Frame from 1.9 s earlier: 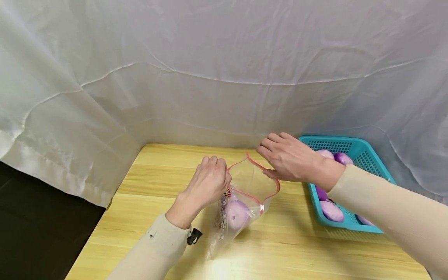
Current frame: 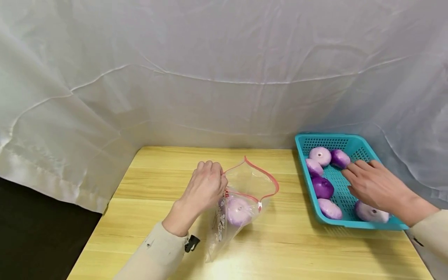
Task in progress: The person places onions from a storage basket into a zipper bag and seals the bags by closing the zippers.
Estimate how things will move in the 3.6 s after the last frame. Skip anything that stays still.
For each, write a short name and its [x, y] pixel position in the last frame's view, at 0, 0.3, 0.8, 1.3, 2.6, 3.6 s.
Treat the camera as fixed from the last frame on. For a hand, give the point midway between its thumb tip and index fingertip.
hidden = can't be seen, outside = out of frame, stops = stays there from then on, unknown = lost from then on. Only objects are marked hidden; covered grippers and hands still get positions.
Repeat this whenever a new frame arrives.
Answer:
pale onion with purple top: [372, 212] [372, 212] [372, 212] [372, 212] [360, 194] [358, 187]
right hand: [350, 182] [365, 194] [372, 198] [364, 200] [365, 196] [363, 189]

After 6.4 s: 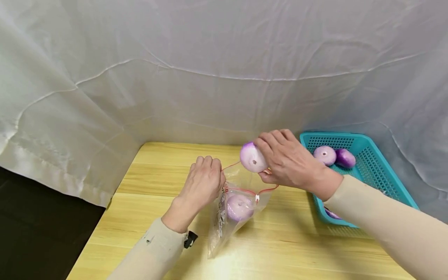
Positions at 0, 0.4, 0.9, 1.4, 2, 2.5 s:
clear zipper bag with red seal: [238, 205] [238, 205] [237, 205] [235, 205] [229, 201] [230, 202]
pale onion with purple top: [254, 157] [249, 165] [244, 171] [230, 189] stops
right hand: [260, 157] [254, 164] [250, 169] [251, 170] [263, 171] [292, 163]

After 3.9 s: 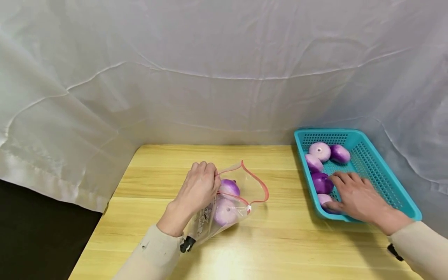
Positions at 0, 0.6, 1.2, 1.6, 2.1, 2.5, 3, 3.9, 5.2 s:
pale lilac onion: [328, 202] [346, 197] [356, 190] [361, 192] [357, 193] [359, 193] [361, 192] [361, 183] [351, 163]
right hand: [328, 191] [348, 185] [358, 181] [363, 177] [359, 187] [363, 191] [367, 192] [365, 186] [359, 166]

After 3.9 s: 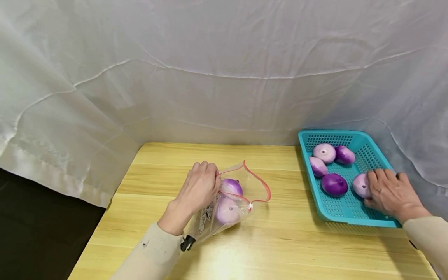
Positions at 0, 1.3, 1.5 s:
pale lilac onion: [365, 186] [356, 165] [350, 162]
right hand: [369, 189] [363, 168] [357, 165]

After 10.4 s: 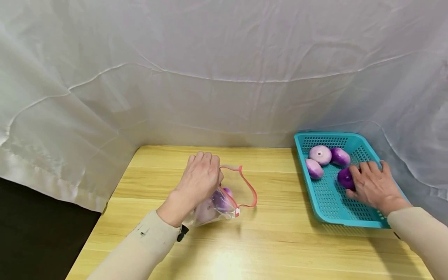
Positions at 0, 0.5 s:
dark purple onion: [348, 178] [340, 166]
right hand: [352, 180] [344, 169]

